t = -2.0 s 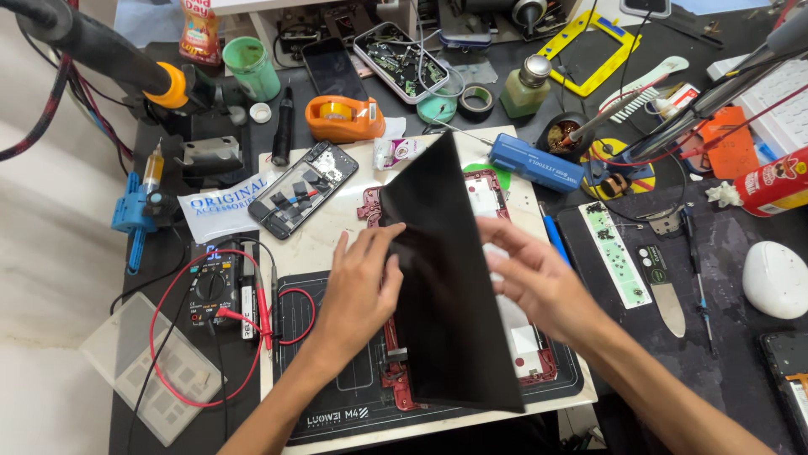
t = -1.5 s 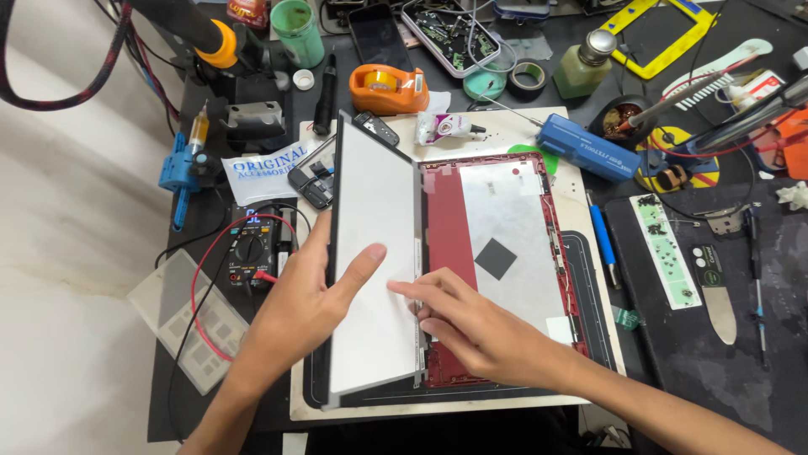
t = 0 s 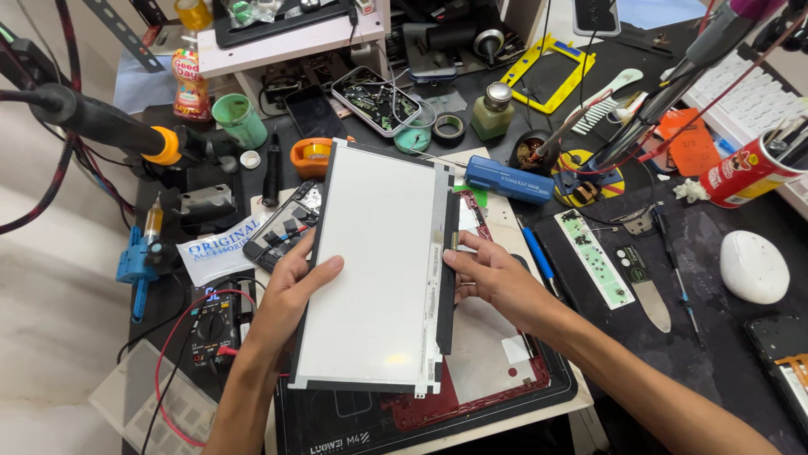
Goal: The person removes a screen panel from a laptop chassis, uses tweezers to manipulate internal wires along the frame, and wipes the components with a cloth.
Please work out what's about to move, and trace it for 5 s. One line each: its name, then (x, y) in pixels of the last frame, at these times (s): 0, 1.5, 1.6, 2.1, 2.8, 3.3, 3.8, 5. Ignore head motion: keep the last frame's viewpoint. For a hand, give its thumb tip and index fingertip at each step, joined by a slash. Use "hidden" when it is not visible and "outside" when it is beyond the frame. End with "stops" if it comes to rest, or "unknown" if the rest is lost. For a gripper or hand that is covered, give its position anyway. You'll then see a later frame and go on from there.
laptop screen panel: (379, 268) (778, 340) outside outside outside outside hidden hidden
left hand: (341, 261)/(348, 222) (777, 287)/(754, 258) outside outside outside outside outside (368, 247)/(372, 231)
right hand: (446, 256)/(430, 250) outside outside outside outside unknown

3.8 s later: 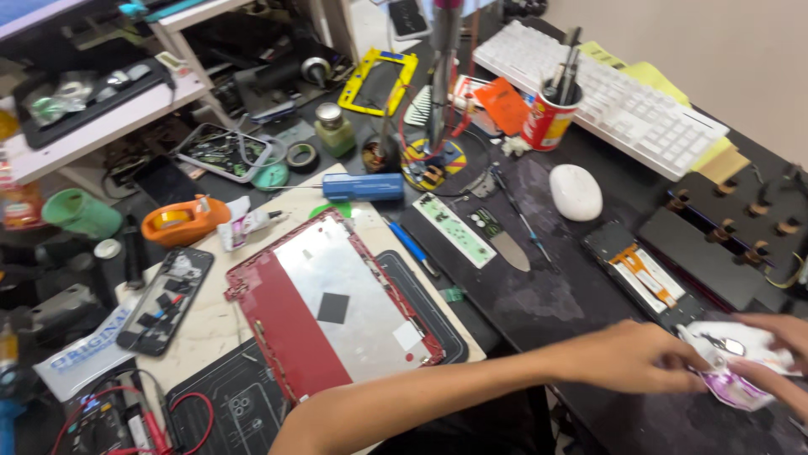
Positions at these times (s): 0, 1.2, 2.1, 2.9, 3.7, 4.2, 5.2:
red laptop lid chassis: (328, 313) (328, 313) (306, 327) (317, 334) (308, 334) (324, 355) (338, 347)
left hand: (695, 389)/(703, 371) (240, 293)/(241, 276) (236, 307)/(228, 292) (224, 305)/(214, 287) (250, 290)/(236, 249) (336, 288)/(347, 250) (410, 328)/(408, 296)

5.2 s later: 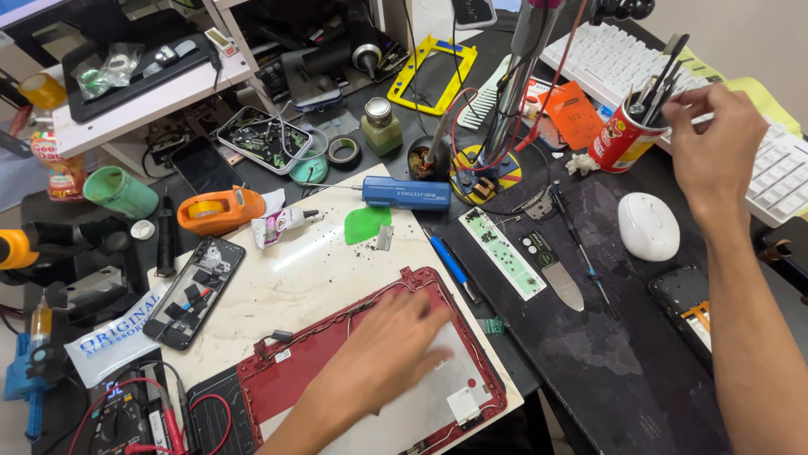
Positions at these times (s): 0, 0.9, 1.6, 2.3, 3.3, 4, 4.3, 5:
red laptop lid chassis: (369, 377) (338, 403) (338, 403) (338, 403) (353, 394) stops
metal tweezers: (669, 99) (478, 220) (451, 261) (449, 265) (459, 252) (459, 265) stops
left hand: (447, 364)/(447, 326) outside outside (383, 323)/(373, 311) (394, 291)/(392, 279) (391, 291)/(391, 281) (391, 294)/(390, 284) (391, 299)/(394, 285)
right hand: (680, 116)/(683, 113) (483, 236)/(465, 209) (434, 274)/(423, 264) (433, 275)/(420, 266) (448, 262)/(446, 252) (445, 278)/(444, 266) (439, 284)/(437, 272) (439, 283)/(437, 273)

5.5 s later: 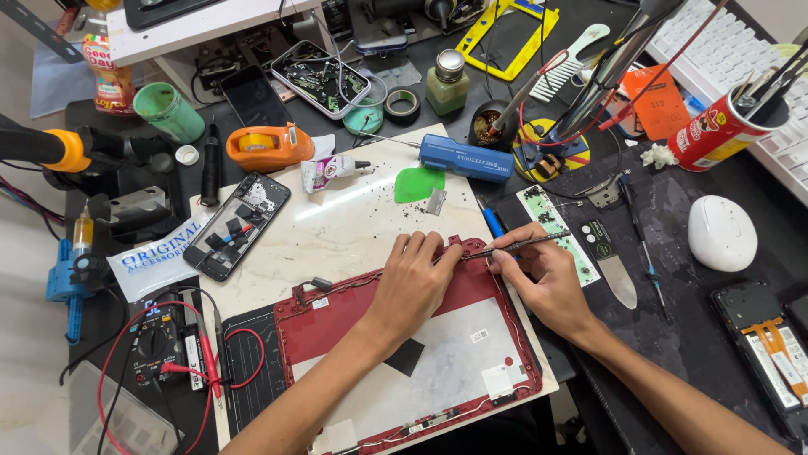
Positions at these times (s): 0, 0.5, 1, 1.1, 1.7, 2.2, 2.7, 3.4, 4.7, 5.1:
metal tweezers: (515, 245) (535, 238) stops
left hand: (445, 265)/(452, 250) (444, 270)/(454, 254) (452, 269)/(458, 255) (452, 269)/(457, 257) (440, 277)/(450, 261) (442, 277)/(452, 261) (443, 279)/(452, 264) (445, 281)/(454, 268) (463, 271)/(464, 257) (457, 266)/(460, 256)
right hand: (500, 257)/(496, 246) (520, 247)/(522, 235) (519, 243)/(519, 233) (519, 243)/(519, 233) (521, 242)/(520, 233) (517, 244)/(516, 234) (518, 245)/(517, 235) stops

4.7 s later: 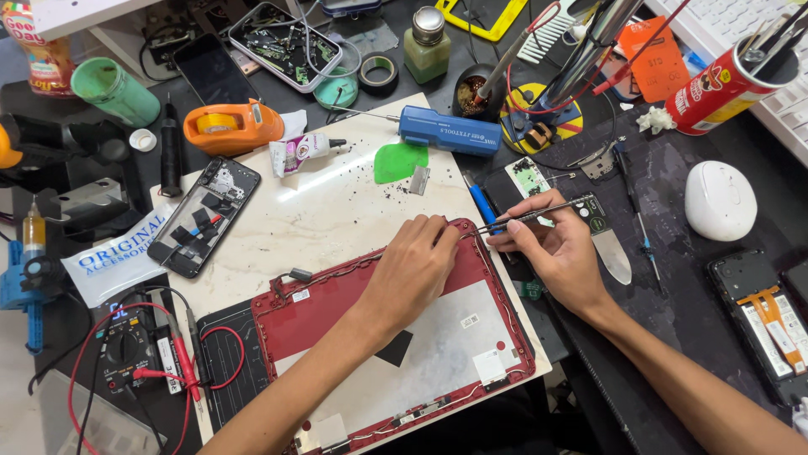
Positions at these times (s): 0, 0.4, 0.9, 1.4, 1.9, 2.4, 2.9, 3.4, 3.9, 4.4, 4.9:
red laptop lid chassis: (391, 341) (392, 341) (392, 343) (392, 344) (386, 341) (358, 348) stops
metal tweezers: (530, 215) (527, 217) (522, 216) (521, 215) (517, 212) (493, 207) (487, 199) (490, 198) (501, 196) stops
left hand: (451, 255)/(452, 240) (445, 249)/(447, 239) (434, 261)/(444, 244) (454, 252)/(453, 243) (437, 245)/(438, 237) (408, 246)/(407, 238) (419, 247)/(414, 239) (420, 237)/(416, 232) (421, 239)/(420, 229) (425, 238)/(419, 231) (424, 240)/(412, 232)
right hand: (514, 226)/(514, 212) (511, 227)/(511, 214) (508, 226)/(504, 214) (508, 224)/(505, 211) (497, 226)/(496, 214) (476, 218)/(474, 207) (469, 207)/(469, 197) (475, 207)/(473, 195) (482, 203)/(482, 193) stops

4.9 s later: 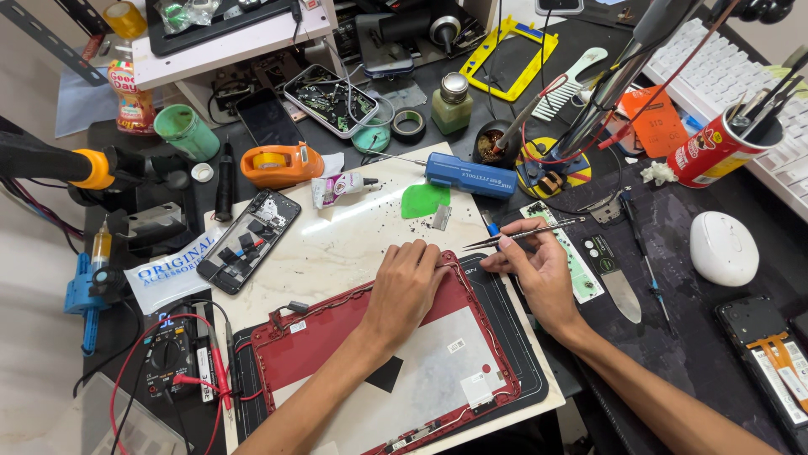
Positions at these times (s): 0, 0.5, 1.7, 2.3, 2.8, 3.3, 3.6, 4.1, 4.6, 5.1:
red laptop lid chassis: (384, 369) (382, 369) (383, 368) (383, 368) (383, 371) (380, 368) (378, 366) (396, 366) (431, 358) (435, 367)
left hand: (447, 271)/(436, 263) (447, 271)/(441, 263) (447, 271)/(434, 265) (445, 271)/(440, 262) (447, 271)/(434, 257) (455, 299)/(420, 238) (452, 293)/(424, 253) (416, 254)/(404, 233) (373, 265)/(364, 244) (366, 286)/(340, 265)
right hand: (505, 240)/(503, 231) (504, 240)/(503, 231) (498, 248)/(499, 237) (496, 247)/(497, 238) (498, 247)/(497, 237) (503, 241)/(503, 233) (521, 233)/(521, 225) (525, 227)/(525, 219) (529, 228)/(528, 219) (505, 244)/(507, 233)

